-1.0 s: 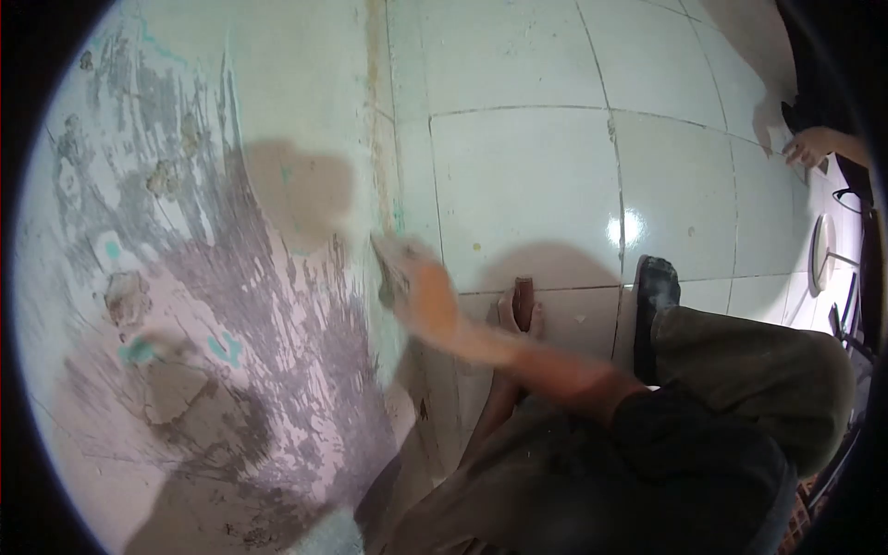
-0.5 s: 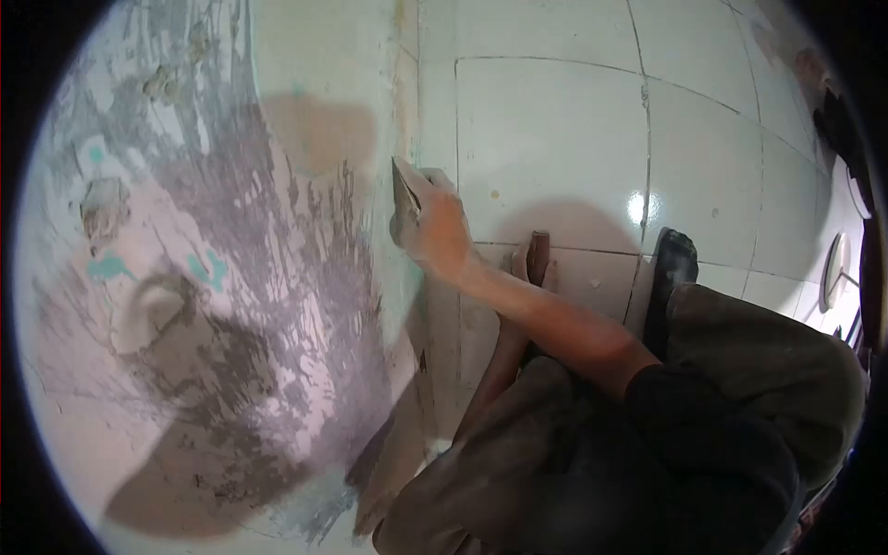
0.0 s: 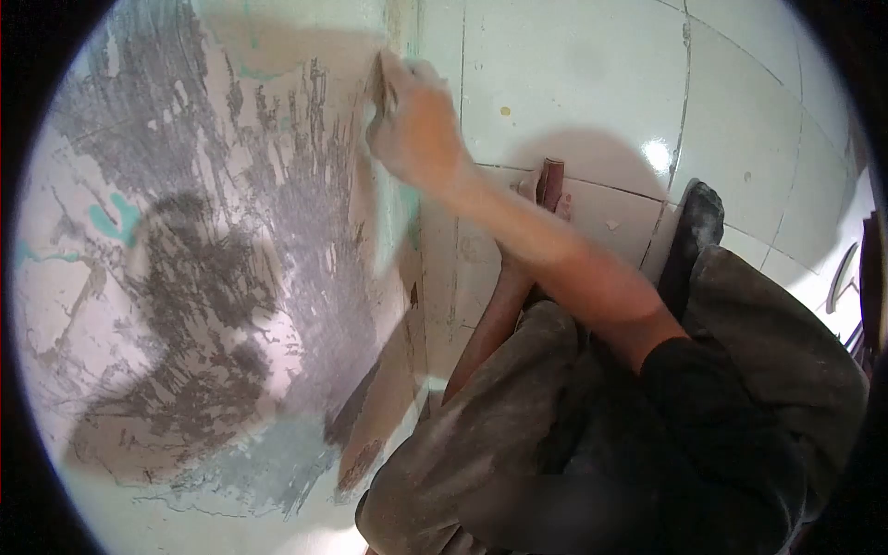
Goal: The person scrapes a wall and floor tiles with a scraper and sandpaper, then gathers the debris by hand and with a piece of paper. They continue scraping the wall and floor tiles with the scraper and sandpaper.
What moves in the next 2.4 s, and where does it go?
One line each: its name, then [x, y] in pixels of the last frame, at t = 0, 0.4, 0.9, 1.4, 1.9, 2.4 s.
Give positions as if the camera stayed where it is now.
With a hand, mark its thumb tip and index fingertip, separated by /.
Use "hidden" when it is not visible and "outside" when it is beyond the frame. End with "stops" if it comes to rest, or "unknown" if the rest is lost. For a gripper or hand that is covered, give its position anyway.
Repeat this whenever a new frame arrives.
folded sandpaper: [384, 83] [395, 93] [383, 161] [382, 114] [366, 126] [367, 84]
right hand: [397, 130]/[387, 62] [412, 138]/[387, 73] [404, 161]/[371, 98] [393, 159]/[365, 85] [387, 140]/[361, 72] [380, 138]/[351, 65]

